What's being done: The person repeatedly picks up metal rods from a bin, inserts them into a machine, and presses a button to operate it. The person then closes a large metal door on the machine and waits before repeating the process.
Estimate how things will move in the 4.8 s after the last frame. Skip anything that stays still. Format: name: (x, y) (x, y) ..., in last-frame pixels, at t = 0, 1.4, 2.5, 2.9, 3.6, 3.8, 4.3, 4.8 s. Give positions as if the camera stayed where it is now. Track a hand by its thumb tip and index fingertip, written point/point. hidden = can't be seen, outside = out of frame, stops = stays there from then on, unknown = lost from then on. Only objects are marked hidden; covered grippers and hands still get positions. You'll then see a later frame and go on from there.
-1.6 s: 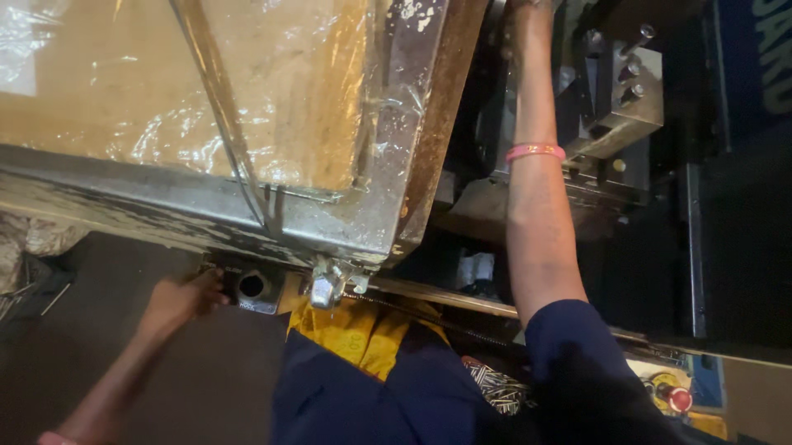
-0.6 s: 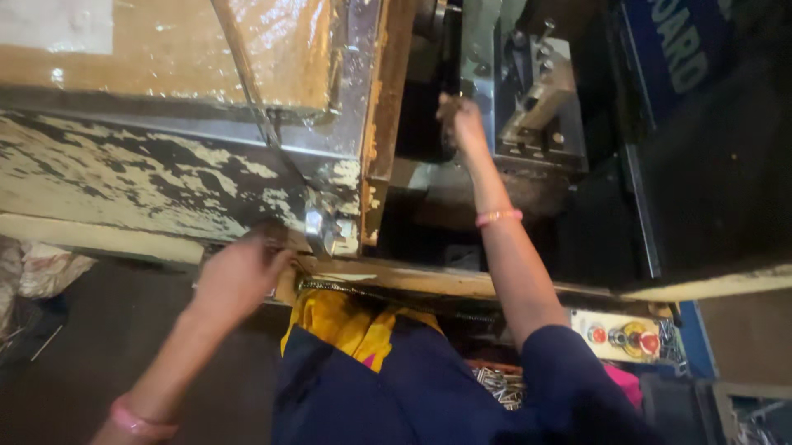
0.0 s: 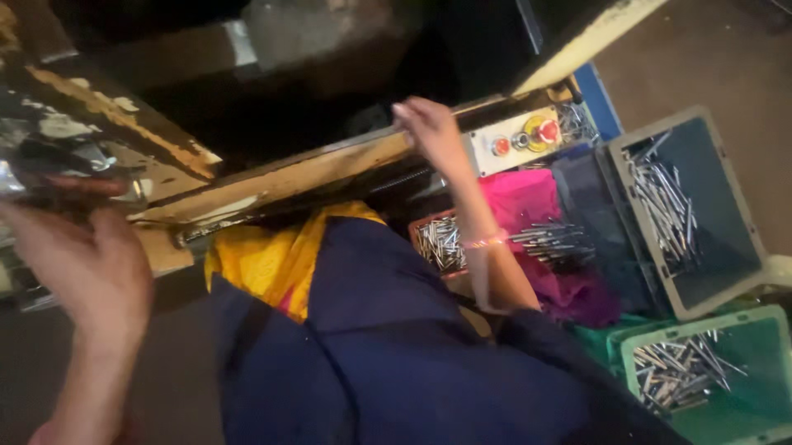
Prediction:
sliding metal machine door with peeling paint: (68, 124) (324, 66) outside stops
left hand: (101, 227)/(56, 174) (551, 66)/(548, 43) (138, 57)/outside (139, 65)/outside (133, 62)/outside (134, 64)/outside (133, 54)/outside (137, 57)/outside
right hand: (398, 108)/(400, 126) (599, 22)/outside outside outside outside outside outside outside

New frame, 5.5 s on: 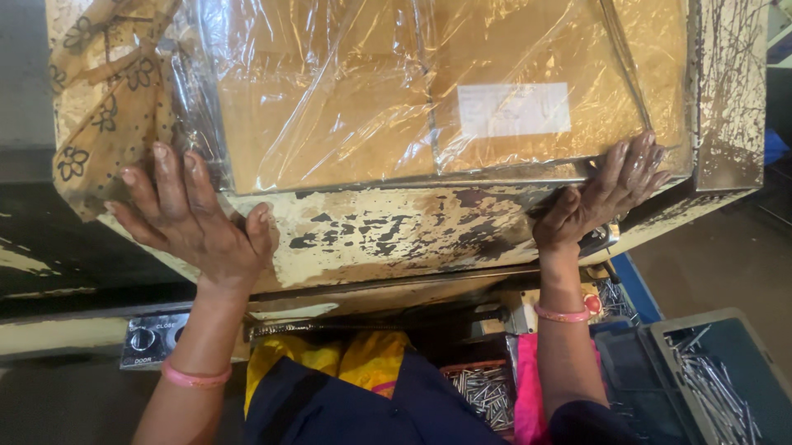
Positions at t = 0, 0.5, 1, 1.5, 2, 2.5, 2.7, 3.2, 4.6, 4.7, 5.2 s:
left hand: (257, 209)/(196, 156) (253, 212)/(190, 158) (251, 212)/(190, 156) (258, 211)/(195, 159) (256, 210)/(193, 156) (251, 212)/(188, 162) (251, 209)/(185, 157) (252, 209)/(190, 158) (492, 299)/(498, 264) (520, 296)/(528, 255) (560, 255)/(550, 251)

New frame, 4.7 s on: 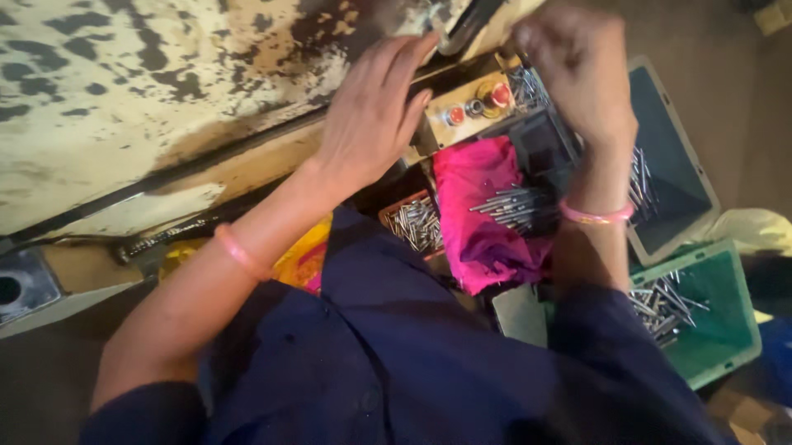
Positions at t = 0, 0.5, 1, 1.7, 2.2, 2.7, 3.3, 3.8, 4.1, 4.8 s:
sliding metal machine door with peeling paint: (210, 74) (210, 74) (210, 74) (208, 91) (59, 105) outside outside outside outside outside
thin steel rod: hidden hidden hidden hidden (494, 149) (441, 116) (298, 10) outside outside outside
left hand: (424, 96)/(422, 29) (475, 43)/(464, 43) (475, 41)/(464, 48) (423, 39)/(411, 38) (146, 92)/(188, 123) outside/(29, 172) outside outside outside outside
right hand: (532, 51)/(529, 45) (521, 207)/(519, 198) (528, 201)/(515, 191) (515, 180)/(523, 180) (489, 154)/(487, 150) (451, 114)/(438, 93) outside outside outside outside

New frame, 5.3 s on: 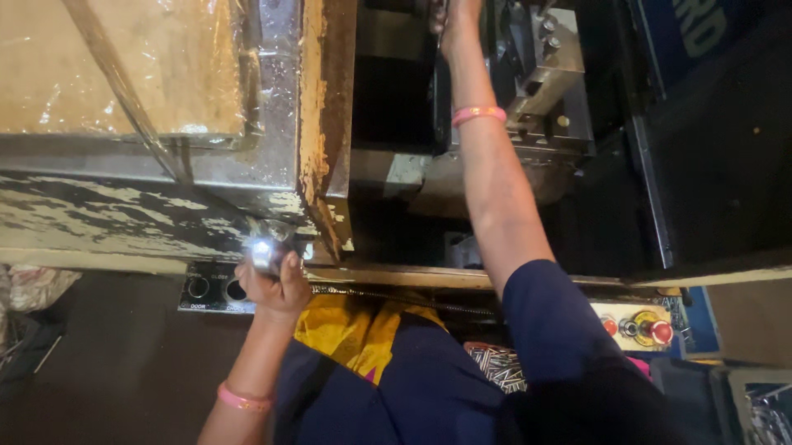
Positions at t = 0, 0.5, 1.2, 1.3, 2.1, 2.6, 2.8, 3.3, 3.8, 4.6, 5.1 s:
sliding metal machine door with peeling paint: (155, 155) (155, 155) (155, 155) (155, 155) (155, 155) (155, 155) (155, 155) (155, 155) (155, 155) (184, 215) (363, 257)
thin steel rod: hidden hidden hidden hidden hidden hidden hidden hidden (446, 5) (472, 180) (663, 315)
left hand: (291, 249)/(279, 241) (303, 251)/(295, 254) (300, 262)/(296, 267) (305, 261)/(297, 262) (192, 285)/(183, 295) (193, 295)/(206, 303) (191, 291)/(213, 305) (195, 312)/(197, 309) (212, 290)/(185, 286) (285, 268)/(236, 229) (423, 295)/(419, 258)
right hand: outside outside/(448, 5) outside/(444, 3) outside/(442, 2) outside/(443, 5) outside/(454, 8) outside/(448, 10) outside/(440, 6) outside/(443, 11) (468, 183)/(459, 184) (642, 320)/(642, 298)

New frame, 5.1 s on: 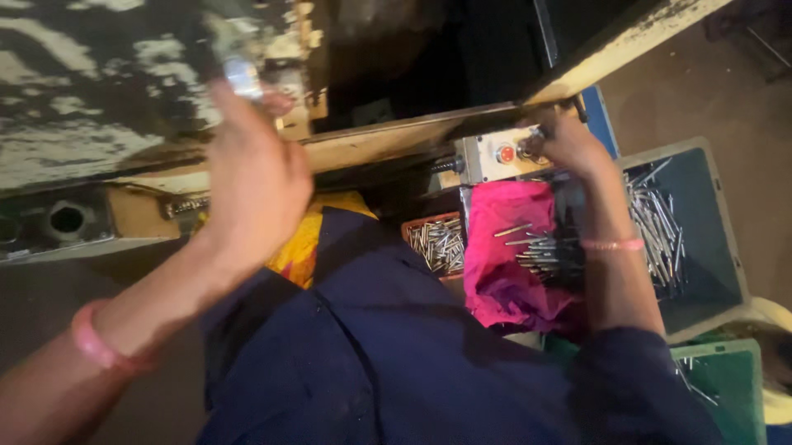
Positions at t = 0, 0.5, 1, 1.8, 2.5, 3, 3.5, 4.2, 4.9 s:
sliding metal machine door with peeling paint: (142, 80) (303, 56) (368, 30) outside stops
thin steel rod: (540, 133) (570, 147) (602, 161) (612, 154) hidden hidden hidden hidden hidden
left hand: (273, 143)/(247, 90) (458, 89)/(453, 48) (543, 73)/(546, 44) (480, 87)/(486, 48) (271, 23)/outside outside (141, 13)/outside outside outside
right hand: (523, 144)/(521, 124) (525, 184)/(519, 134) (601, 167)/(583, 154) (614, 148)/(612, 130) (696, 163)/(714, 154) outside outside outside outside

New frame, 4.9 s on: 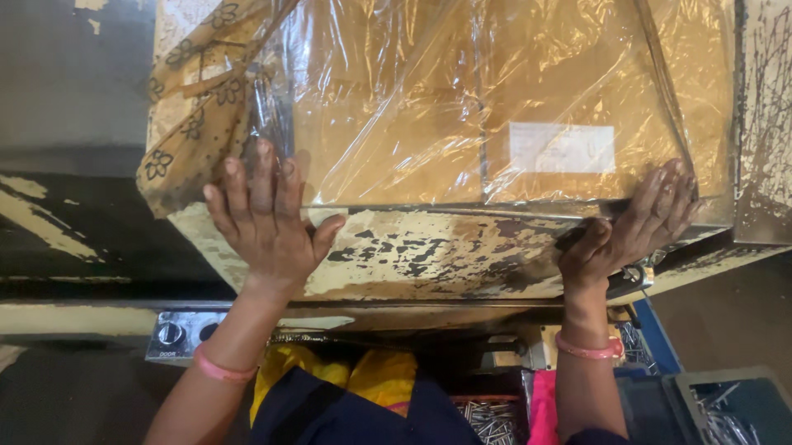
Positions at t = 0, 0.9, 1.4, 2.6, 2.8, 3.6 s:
left hand: (338, 216)/(287, 161) (331, 220)/(283, 156) (329, 220)/(286, 163) (326, 226)/(284, 173) stops
right hand: (608, 220)/(657, 165) (618, 230)/(658, 176) (615, 229)/(652, 177) (619, 233)/(652, 180) stops

